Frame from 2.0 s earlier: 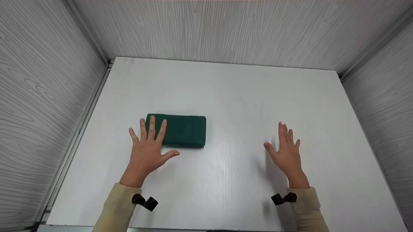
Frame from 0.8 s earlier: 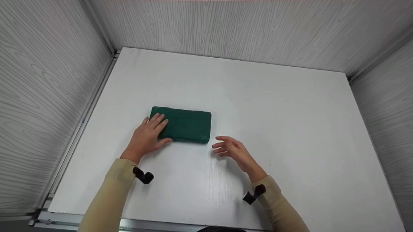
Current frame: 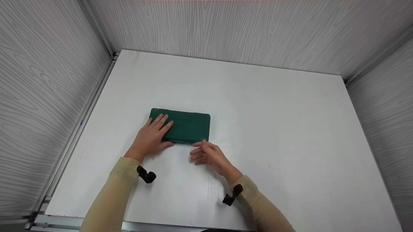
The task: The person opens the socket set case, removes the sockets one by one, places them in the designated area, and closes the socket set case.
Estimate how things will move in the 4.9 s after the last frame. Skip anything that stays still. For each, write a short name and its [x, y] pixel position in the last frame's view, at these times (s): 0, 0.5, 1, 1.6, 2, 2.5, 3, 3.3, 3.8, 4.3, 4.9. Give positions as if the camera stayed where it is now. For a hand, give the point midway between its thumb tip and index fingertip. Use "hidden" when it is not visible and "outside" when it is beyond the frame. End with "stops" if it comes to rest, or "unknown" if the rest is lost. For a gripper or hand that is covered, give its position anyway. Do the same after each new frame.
right hand: [195, 140] [188, 139] [186, 138] [183, 137] [181, 138] [179, 142] [178, 146] [180, 147] [192, 136] [196, 136] [196, 130]

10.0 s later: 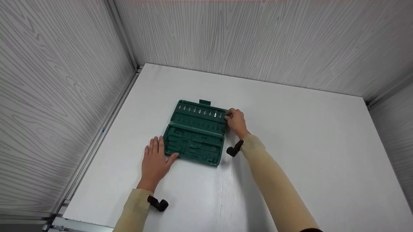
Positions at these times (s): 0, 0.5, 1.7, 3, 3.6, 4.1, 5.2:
small metal bit socket: [227, 116] [230, 116] [233, 143] stops
right hand: [223, 112] [227, 113] [230, 141] [224, 117] [218, 112] stops

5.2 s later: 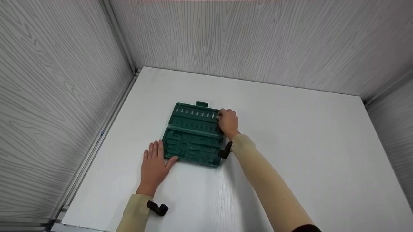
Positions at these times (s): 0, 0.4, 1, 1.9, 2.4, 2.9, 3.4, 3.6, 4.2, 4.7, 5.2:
small metal bit socket: [219, 116] [220, 115] [233, 120] [238, 145] stops
right hand: [215, 112] [216, 112] [229, 118] [234, 142] [235, 141] [236, 137] [228, 125] [220, 120] [213, 111] stops

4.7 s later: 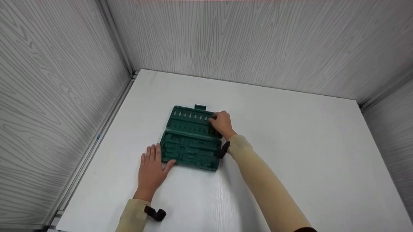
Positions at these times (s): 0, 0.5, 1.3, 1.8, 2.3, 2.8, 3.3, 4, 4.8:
small metal bit socket: [211, 119] [211, 119] [211, 119] [212, 117] [217, 119] [227, 128] [240, 142] [241, 149] [241, 149]
right hand: [209, 115] [210, 116] [208, 115] [209, 113] [213, 116] [224, 126] [236, 140] [238, 146] [234, 131]

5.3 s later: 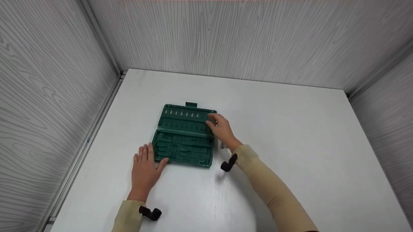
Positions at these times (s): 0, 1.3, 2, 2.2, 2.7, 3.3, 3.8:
small metal bit socket: [197, 115] [198, 116] [198, 116] [198, 114] [198, 114] [202, 117] [213, 124]
right hand: [205, 115] [194, 112] [195, 112] [195, 110] [195, 111] [199, 115] [210, 121]

